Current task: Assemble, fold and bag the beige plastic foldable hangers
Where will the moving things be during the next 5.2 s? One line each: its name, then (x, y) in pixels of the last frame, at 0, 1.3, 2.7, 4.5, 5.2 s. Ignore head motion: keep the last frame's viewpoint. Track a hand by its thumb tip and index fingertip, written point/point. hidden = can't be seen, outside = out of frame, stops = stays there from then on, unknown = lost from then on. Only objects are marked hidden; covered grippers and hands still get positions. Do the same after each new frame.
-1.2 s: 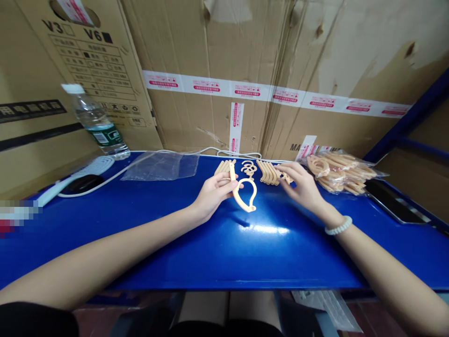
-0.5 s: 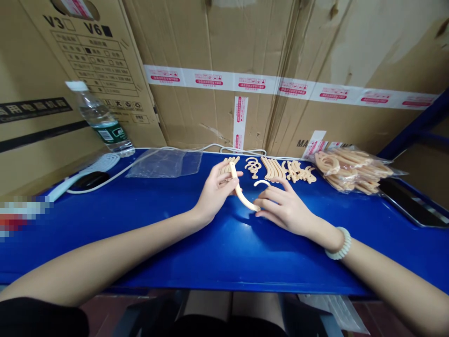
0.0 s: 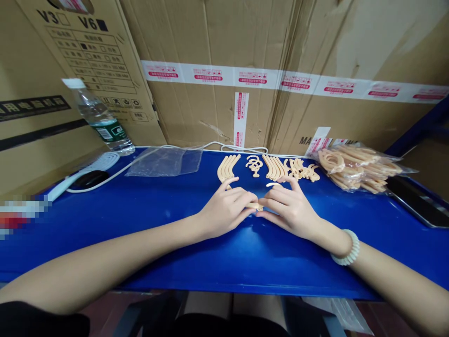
beige plastic hanger arm: (248, 204) (214, 156) (223, 163) stops
beige plastic hanger hook: (275, 185) (275, 182) (294, 167) (293, 163) (293, 163)
left hand: (255, 207)/(255, 206) (211, 173)/(217, 179) (214, 174)/(224, 180) (237, 198)/(244, 176) (237, 196)/(245, 179)
right hand: (258, 212)/(258, 206) (268, 185)/(268, 184) (291, 176)/(286, 170) (275, 232)/(264, 207) (297, 173)/(298, 162)

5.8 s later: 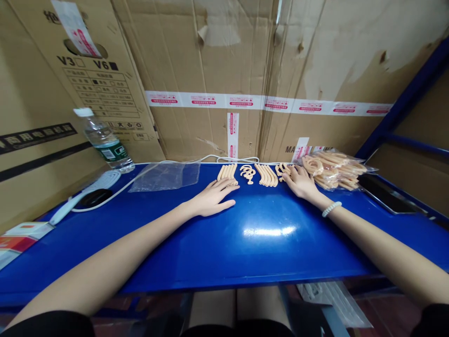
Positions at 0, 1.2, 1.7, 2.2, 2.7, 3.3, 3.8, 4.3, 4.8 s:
beige plastic hanger arm: (221, 172) (220, 172) (217, 173) (230, 171) (245, 180) (224, 195) (227, 201) (227, 198) (236, 186)
beige plastic hanger hook: (247, 168) (245, 169) (249, 161) (261, 183) (261, 190) (264, 186) (258, 187) (261, 188) (256, 187)
left hand: (234, 201)/(240, 187) (222, 187)/(226, 182) (222, 183)/(223, 183) (234, 182)/(237, 178) (244, 197)/(239, 183) (247, 203)/(240, 201) (247, 204)/(242, 206) (249, 207)/(241, 208) (252, 208)/(244, 201)
right hand: (282, 174)/(284, 167) (245, 175)/(243, 172) (250, 160)/(250, 163) (260, 182)/(259, 179) (255, 193)/(258, 191) (252, 197)/(253, 195) (251, 200)/(252, 199) (249, 203)/(254, 201) (247, 204)/(248, 202)

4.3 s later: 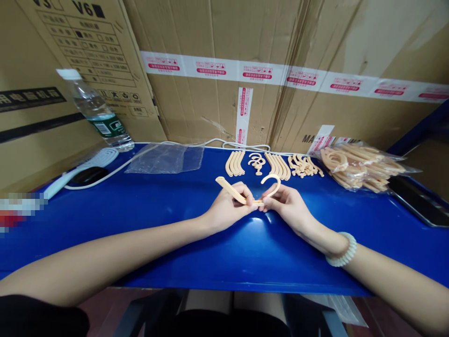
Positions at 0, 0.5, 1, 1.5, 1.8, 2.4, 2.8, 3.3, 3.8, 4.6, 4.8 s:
beige plastic hanger arm: (234, 192) (246, 178) (232, 175) (231, 174) (231, 174) (233, 177) (237, 180) (241, 179) (238, 177) (236, 181) (239, 197)
beige plastic hanger hook: (274, 183) (269, 181) (261, 170) (260, 169) (260, 169) (245, 181) (247, 183) (255, 183) (261, 174) (266, 172) (263, 186)
beige plastic hanger arm: (272, 164) (272, 164) (272, 163) (277, 164) (273, 161) (282, 173) (275, 178) (278, 180) (281, 177) (283, 193) (282, 202)
left hand: (258, 204)/(248, 204) (262, 205)/(253, 195) (257, 196)/(248, 187) (256, 195)/(249, 185) (257, 196)/(248, 184) (258, 200)/(250, 187) (262, 205)/(253, 192) (261, 205)/(254, 192) (260, 199)/(251, 191) (231, 178)/(229, 173) (230, 197)/(227, 194)
right hand: (259, 199)/(264, 197) (256, 200)/(257, 197) (271, 180)/(267, 171) (283, 166)/(280, 165) (287, 170)/(283, 168) (265, 193)/(266, 188) (262, 200)/(263, 195) (262, 203)/(265, 197) (262, 198)/(268, 192) (293, 197)/(293, 194) (294, 207)/(295, 203)

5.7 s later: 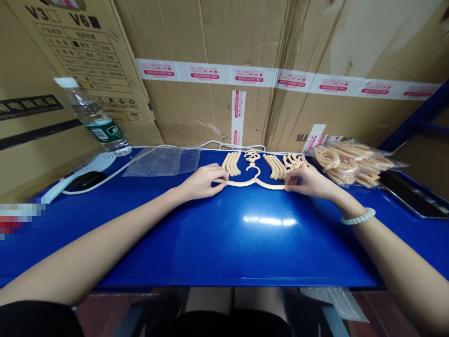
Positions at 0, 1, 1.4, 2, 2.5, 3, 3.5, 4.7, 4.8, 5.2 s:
left hand: (226, 182)/(226, 184) (219, 181)/(221, 182) (219, 182)/(222, 182) (216, 171)/(222, 172) (213, 171)/(227, 171) (217, 172)/(228, 170) (217, 172)/(229, 171) (220, 172)/(230, 173) stops
right hand: (286, 189)/(287, 189) (293, 187)/(297, 188) (294, 185)/(297, 187) (295, 193)/(307, 194) (295, 193)/(308, 195) (298, 173)/(304, 176) (264, 160)/(261, 159) (259, 140)/(258, 143) (249, 140)/(253, 138) (237, 150)/(240, 144)

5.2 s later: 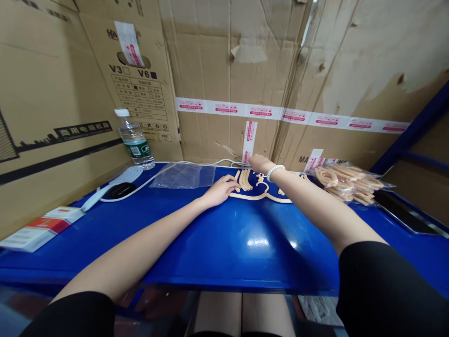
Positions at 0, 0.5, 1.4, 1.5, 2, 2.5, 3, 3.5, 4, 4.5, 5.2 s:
beige plastic hanger arm: (236, 177) (236, 176) (249, 171) (255, 174) (257, 187) (245, 195) (246, 201) (245, 200) (246, 197) (248, 194) (247, 193)
beige plastic hanger hook: hidden hidden (278, 185) (278, 183) (274, 183) (279, 186) (276, 190) (277, 190) (280, 191) (274, 191) (262, 192)
left hand: (233, 187)/(241, 189) (233, 187)/(241, 189) (244, 182)/(251, 183) (252, 187)/(257, 188) (263, 205)/(253, 189) (266, 208)/(254, 205) (264, 209)/(252, 211) (266, 210)/(252, 213) (267, 210)/(253, 207) (267, 212)/(256, 202) (267, 213)/(259, 206)

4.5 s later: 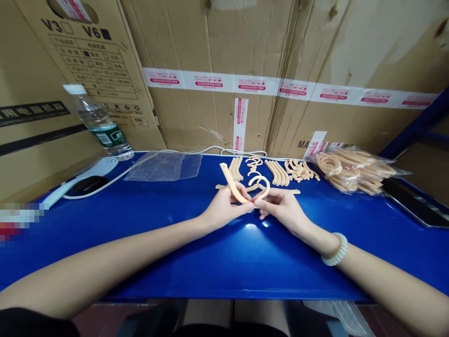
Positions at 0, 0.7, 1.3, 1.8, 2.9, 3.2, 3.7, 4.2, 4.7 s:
beige plastic hanger arm: (234, 187) (232, 186) (226, 184) (225, 185) (233, 186) (233, 182) (230, 178) (235, 173) (239, 197)
beige plastic hanger hook: (265, 183) (250, 184) (253, 178) (242, 181) (243, 191) (248, 186) (250, 173) (262, 155) (262, 180)
beige plastic hanger arm: (272, 171) (273, 172) (273, 169) (270, 164) (268, 183) (269, 179) (279, 185) (280, 181) (281, 199)
left hand: (258, 208)/(246, 195) (257, 208)/(249, 200) (254, 202)/(252, 197) (254, 201)/(246, 193) (254, 208)/(247, 198) (254, 208)/(248, 200) (253, 198)/(245, 192) (230, 170)/(226, 166) (228, 194)/(222, 193)
right hand: (253, 202)/(254, 202) (273, 182)/(269, 182) (289, 162)/(282, 165) (268, 183)/(271, 179) (256, 207)/(258, 201) (256, 205)/(261, 202) (264, 194)/(272, 189) (291, 184)/(295, 182) (294, 200)/(296, 198)

